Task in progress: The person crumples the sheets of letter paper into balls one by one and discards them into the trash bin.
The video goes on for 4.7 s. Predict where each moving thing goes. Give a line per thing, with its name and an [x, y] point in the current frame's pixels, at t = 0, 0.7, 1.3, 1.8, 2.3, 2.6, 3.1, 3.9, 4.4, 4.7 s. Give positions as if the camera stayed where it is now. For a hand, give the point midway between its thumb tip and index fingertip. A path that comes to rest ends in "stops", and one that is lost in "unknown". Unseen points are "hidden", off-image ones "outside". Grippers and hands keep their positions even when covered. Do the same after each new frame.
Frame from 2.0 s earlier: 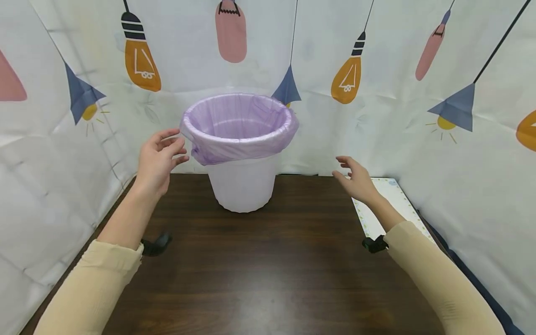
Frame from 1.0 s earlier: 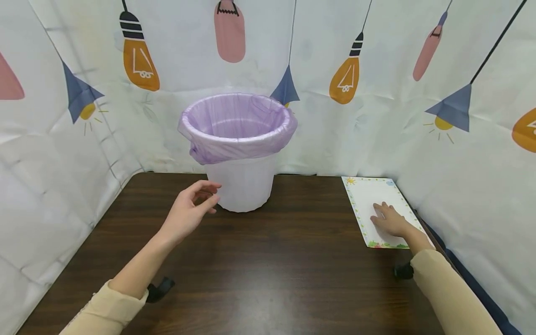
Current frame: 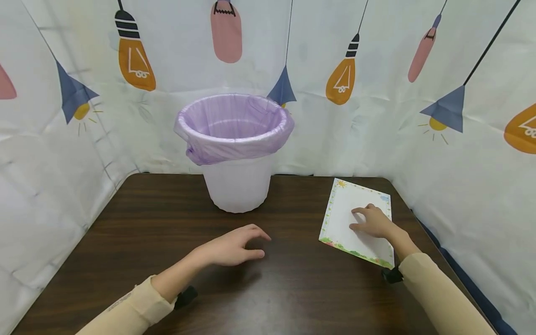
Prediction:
white letter paper with colorful border: [359, 220] [349, 226] [335, 231] [312, 237] [309, 237] [310, 237] [309, 239] [308, 236] [304, 247] [302, 246]
left hand: [258, 251] [263, 254] [268, 252] [266, 250] [265, 254] [265, 253] [262, 253] [260, 253] [248, 256] [248, 253]
right hand: [345, 221] [352, 220] [338, 223] [323, 227] [335, 222] [336, 221] [333, 222] [333, 208] [332, 224] [325, 225]

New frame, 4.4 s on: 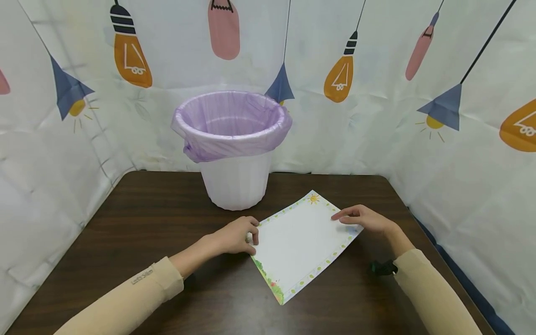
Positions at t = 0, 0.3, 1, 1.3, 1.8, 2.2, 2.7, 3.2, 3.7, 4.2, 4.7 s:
white letter paper with colorful border: [301, 244] [300, 243] [299, 224] [295, 226] [289, 224] [283, 228] [284, 228] [281, 223] [283, 222] [282, 221] [276, 222]
left hand: [246, 253] [245, 250] [245, 232] [242, 231] [242, 223] [246, 221] [251, 217] [252, 205] [262, 217] [260, 212] [259, 209]
right hand: [330, 222] [322, 222] [330, 211] [328, 208] [317, 202] [298, 212] [290, 217] [283, 214] [280, 210] [279, 209] [281, 201]

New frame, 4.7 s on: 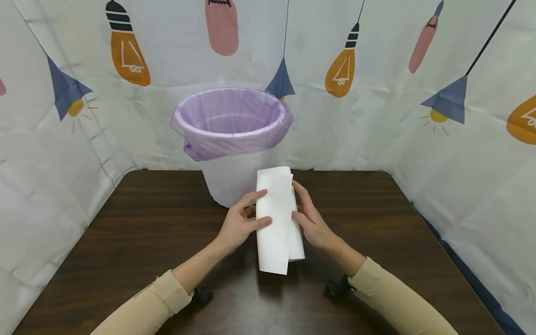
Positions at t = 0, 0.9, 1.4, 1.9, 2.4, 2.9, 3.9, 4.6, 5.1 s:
white letter paper with colorful border: [278, 220] [272, 224] [270, 223] [273, 222] [278, 223] [285, 215] [287, 210] stops
left hand: [261, 207] [258, 210] [260, 209] [264, 210] [267, 211] [269, 221] [269, 213] [266, 211] [265, 211]
right hand: [282, 199] [276, 229] [271, 226] [273, 224] [281, 219] [286, 207] [288, 208] [284, 213] [283, 215]

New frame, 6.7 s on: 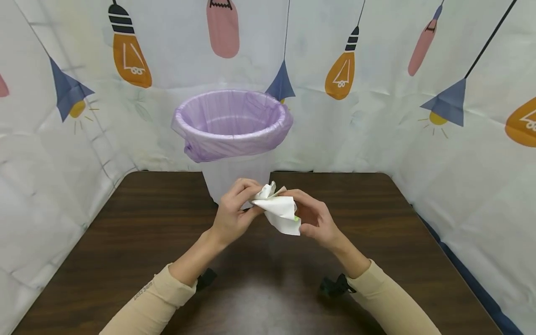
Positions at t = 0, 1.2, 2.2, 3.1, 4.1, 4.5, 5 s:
white letter paper with colorful border: [278, 208] [274, 197] [270, 191] [276, 190] [277, 188] stops
left hand: [259, 201] [271, 198] [264, 190] [264, 194] [264, 191] [268, 188] [266, 188]
right hand: [279, 209] [276, 205] [274, 195] [280, 195] [275, 192] [277, 194] [280, 189]

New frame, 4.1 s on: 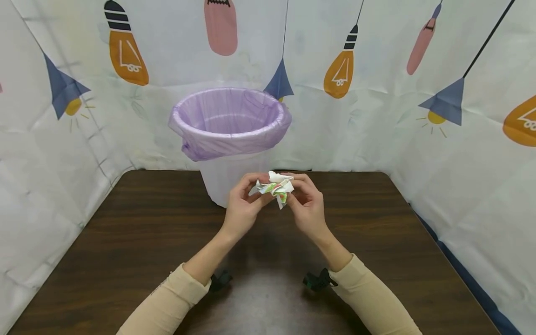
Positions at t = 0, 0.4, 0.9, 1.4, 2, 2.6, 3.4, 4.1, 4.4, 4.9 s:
left hand: [262, 190] [266, 187] [264, 187] [265, 184] [260, 182] [257, 175] [262, 182] [262, 185] [261, 189] [264, 196]

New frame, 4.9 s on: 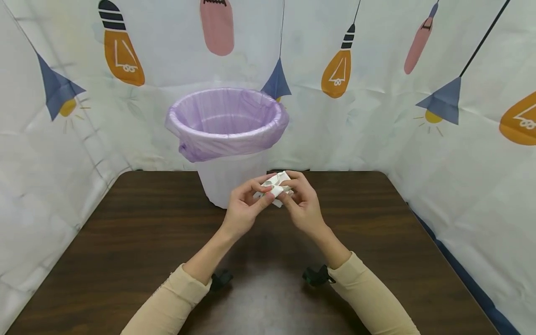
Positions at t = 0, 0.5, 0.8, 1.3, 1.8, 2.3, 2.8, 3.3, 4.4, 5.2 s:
white letter paper with colorful border: [276, 187] [275, 188] [274, 187] [276, 184] [278, 189] [278, 192] [280, 193] [281, 198] [271, 189] [275, 191]
left hand: [262, 197] [265, 185] [264, 184] [270, 185] [272, 192] [272, 190] [271, 193] [272, 198] [257, 193] [261, 195]
right hand: [269, 192] [273, 194] [272, 187] [275, 183] [275, 189] [272, 192] [273, 194] [272, 196] [261, 191] [267, 192]

